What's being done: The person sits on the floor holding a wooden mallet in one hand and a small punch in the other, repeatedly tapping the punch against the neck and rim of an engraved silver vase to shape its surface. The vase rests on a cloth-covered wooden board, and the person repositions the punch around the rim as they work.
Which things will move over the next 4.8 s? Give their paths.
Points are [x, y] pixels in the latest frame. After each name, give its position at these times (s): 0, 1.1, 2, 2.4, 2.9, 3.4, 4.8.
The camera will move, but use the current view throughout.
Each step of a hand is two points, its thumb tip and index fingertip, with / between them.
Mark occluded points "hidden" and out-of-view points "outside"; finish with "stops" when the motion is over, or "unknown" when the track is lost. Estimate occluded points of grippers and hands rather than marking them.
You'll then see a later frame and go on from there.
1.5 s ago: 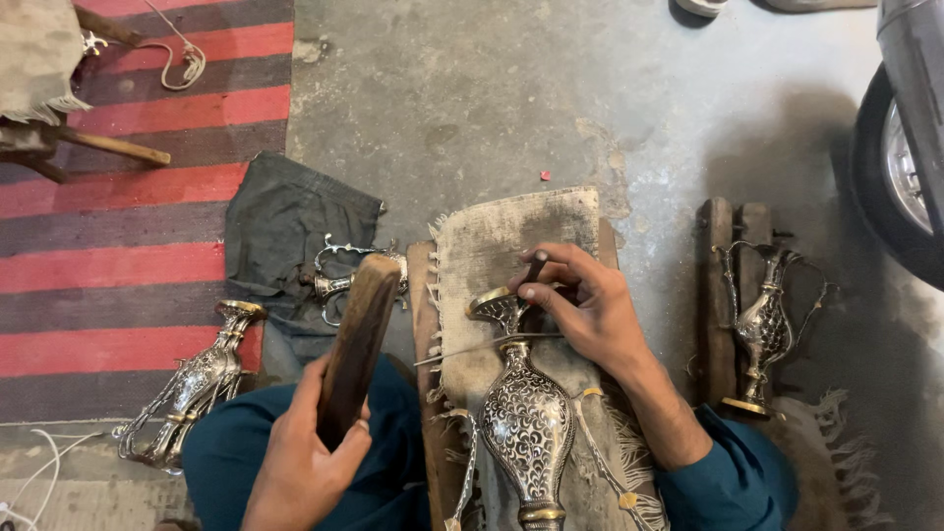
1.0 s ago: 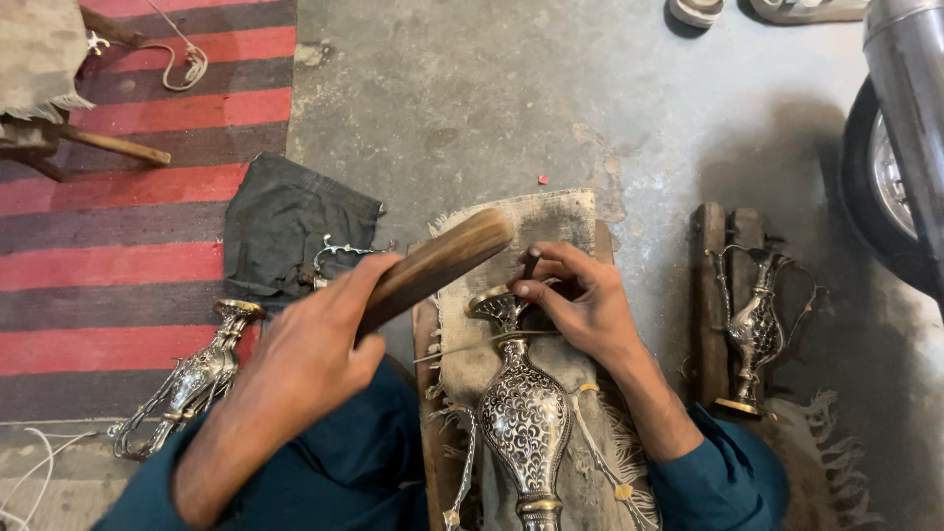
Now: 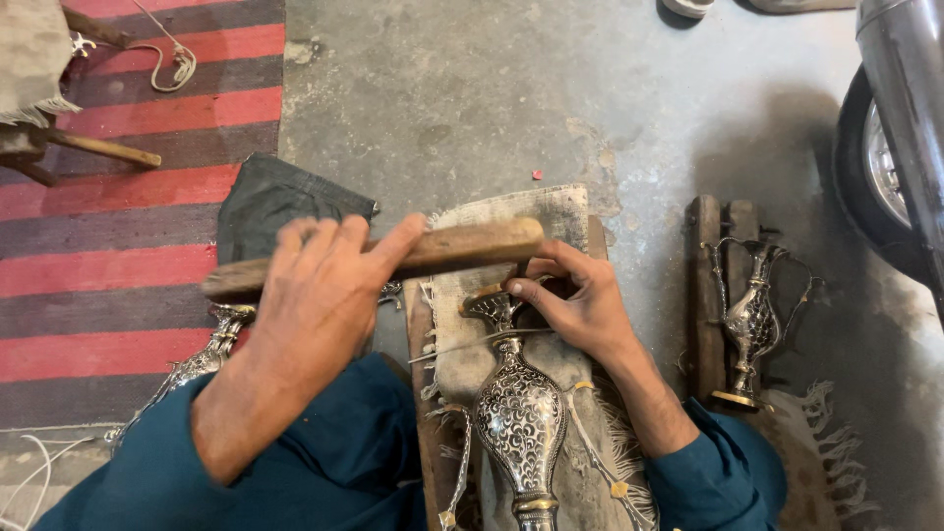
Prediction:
wooden mallet stick: [376, 260] [395, 238] [378, 280] [379, 318] [396, 281] [393, 262] [387, 250]
small metal punch: [519, 273] [519, 273] [536, 254] [516, 272] [529, 270] stops
left hand: [366, 276]/[414, 207] [373, 271]/[405, 194] [354, 321]/[373, 239] [367, 360]/[373, 286] [381, 316]/[394, 251] [387, 289]/[423, 217] [382, 274]/[413, 202]
right hand: [515, 287]/[517, 251] [518, 289]/[518, 256] [531, 271]/[533, 243] [513, 293]/[511, 250] [525, 293]/[526, 249] stops

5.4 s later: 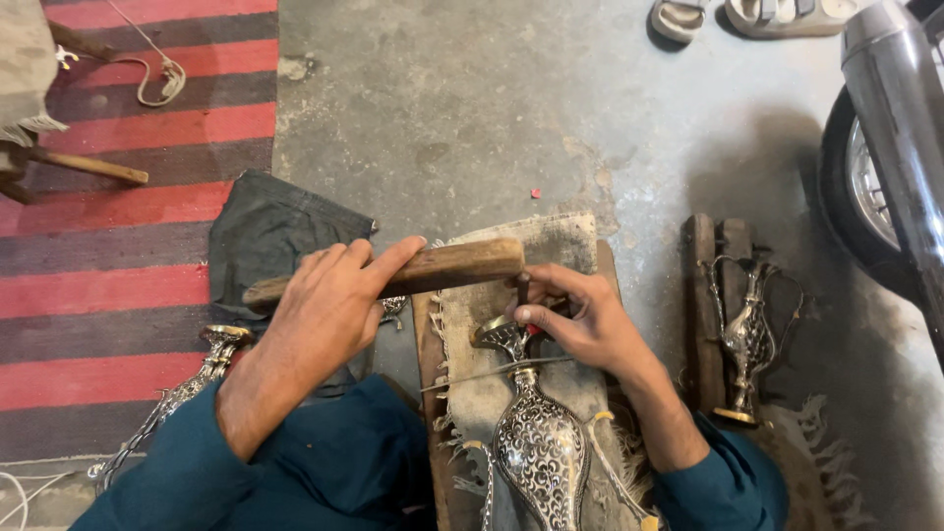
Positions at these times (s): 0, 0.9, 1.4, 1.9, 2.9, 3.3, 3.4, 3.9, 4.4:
wooden mallet stick: [386, 276] [374, 284] [348, 415] [370, 394] [376, 314] [374, 311] [374, 315] [370, 311] [378, 301]
small metal punch: [522, 292] [518, 294] [552, 288] [527, 291] [521, 292] stops
left hand: [377, 299]/[413, 227] [367, 306]/[405, 235] [366, 456]/[355, 413] [387, 443]/[366, 385] [371, 326]/[409, 256] [370, 320]/[410, 254] [370, 318]/[411, 254] [372, 323]/[404, 252] [364, 316]/[405, 248]
right hand: [521, 314]/[514, 278] [525, 311]/[522, 277] [548, 307]/[549, 269] [524, 307]/[528, 275] [515, 303]/[515, 272] [513, 304]/[512, 278] [514, 305]/[514, 275] [512, 306]/[510, 281] [513, 309]/[512, 283]

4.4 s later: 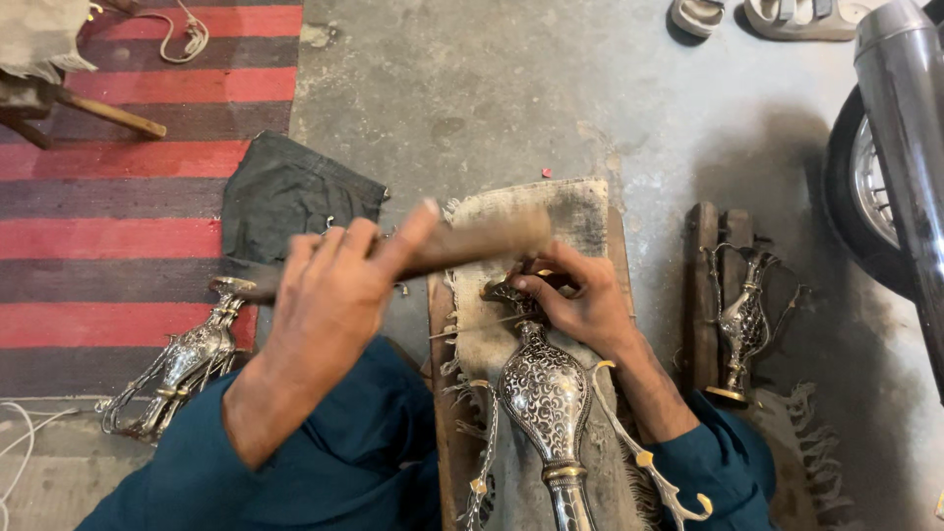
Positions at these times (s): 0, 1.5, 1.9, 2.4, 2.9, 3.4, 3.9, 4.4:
wooden mallet stick: [395, 257] [401, 257] [419, 259] [399, 237] [429, 229] [395, 230] [437, 217] [391, 226]
small metal punch: [527, 270] [540, 257] [541, 262] stops
left hand: [380, 272]/[427, 205] [372, 290]/[412, 210] [389, 297]/[429, 211] [396, 258]/[452, 184] [393, 249]/[456, 184] [392, 242]/[457, 181] [396, 236]/[453, 182] [387, 229]/[449, 180]
right hand: [521, 282]/[523, 256] [533, 272]/[538, 245] [534, 277]/[539, 240] [529, 275]/[537, 246] [529, 274]/[533, 245] stops

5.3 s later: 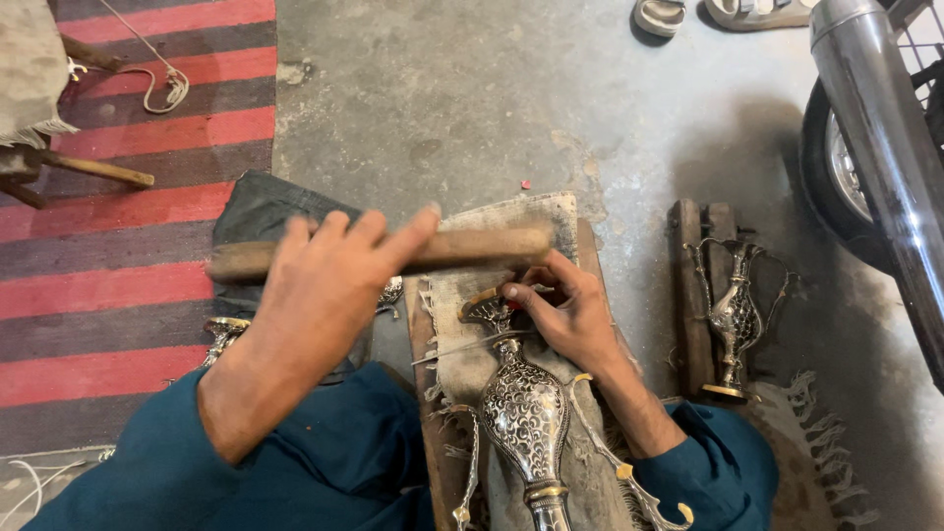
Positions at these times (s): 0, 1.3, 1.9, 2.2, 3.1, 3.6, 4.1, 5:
wooden mallet stick: [383, 252] [390, 282] [381, 268] [384, 264] [377, 258] [395, 251] [383, 256] [364, 405]
small metal punch: [519, 277] [526, 282] [526, 283] [527, 282] [526, 283] [528, 279] [527, 280] [456, 270]
left hand: [380, 266]/[430, 195] [373, 317]/[386, 256] [374, 291]/[417, 223] [375, 285]/[417, 219] [368, 281]/[412, 212] [371, 282]/[408, 202] [383, 270]/[428, 198] [397, 448]/[363, 407]
right hand: [512, 289]/[513, 267] [518, 300]/[524, 266] [519, 301]/[525, 267] [517, 301]/[521, 270] [521, 301]/[525, 267] [520, 299]/[520, 269] [522, 296]/[523, 272] [472, 290]/[456, 266]

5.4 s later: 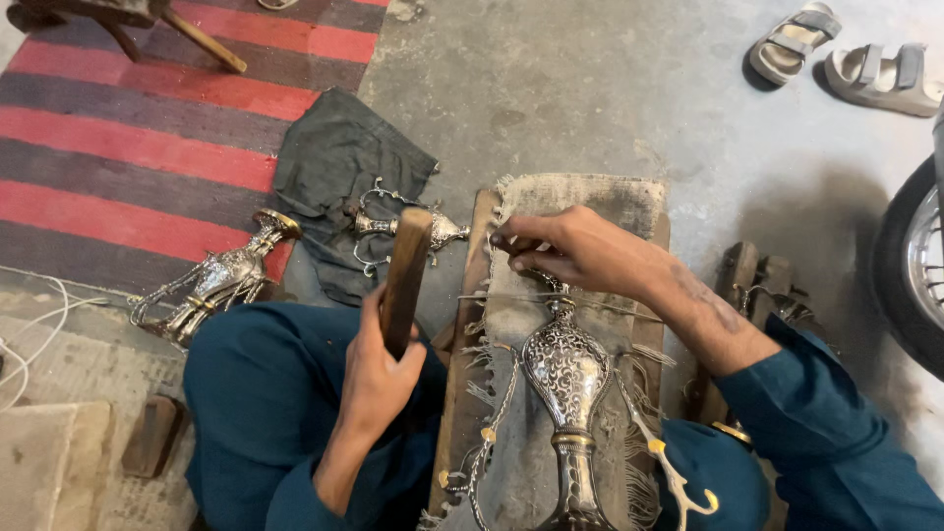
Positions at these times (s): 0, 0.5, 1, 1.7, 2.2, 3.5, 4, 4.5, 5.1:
wooden mallet stick: [400, 295] [416, 285] [411, 289] [398, 285] [416, 294] [408, 285] [421, 293] [415, 283] [419, 283]
left hand: [418, 339]/[392, 284] [431, 332]/[402, 267] [413, 327]/[397, 259] [416, 326]/[386, 258] [408, 325]/[395, 258] [419, 328]/[391, 266] [418, 328]/[399, 260] [417, 328]/[396, 256] [409, 313]/[402, 244]

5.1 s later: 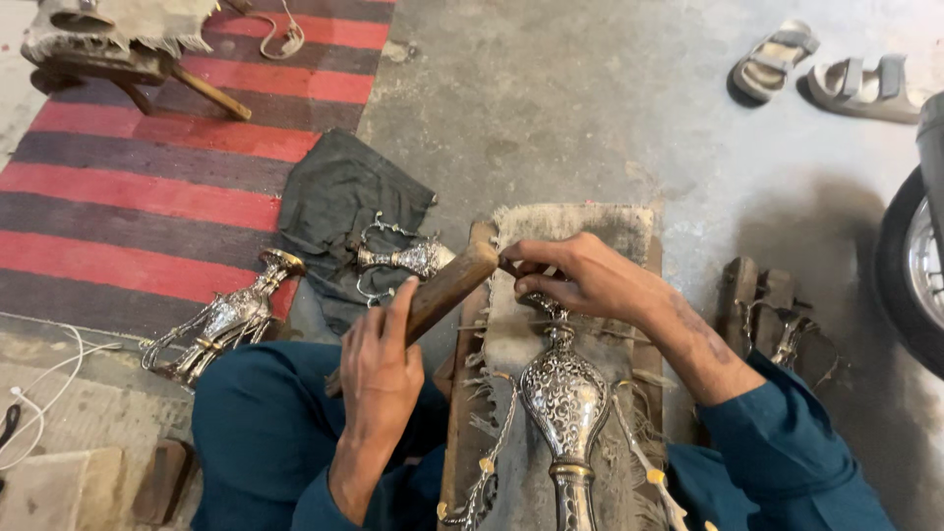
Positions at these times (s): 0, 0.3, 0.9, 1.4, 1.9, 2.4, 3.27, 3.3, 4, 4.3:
wooden mallet stick: [420, 313] [406, 310] [403, 300] [422, 318] [426, 309] [421, 305] [421, 305] [420, 300] [379, 295] [402, 303]
left hand: [413, 342]/[402, 276] [417, 339]/[402, 277] [409, 336]/[399, 271] [424, 359]/[405, 293] [411, 345]/[407, 274] [412, 341]/[404, 272] [413, 333]/[405, 268] [412, 332]/[404, 268] [404, 329]/[388, 264] [402, 341]/[392, 275]

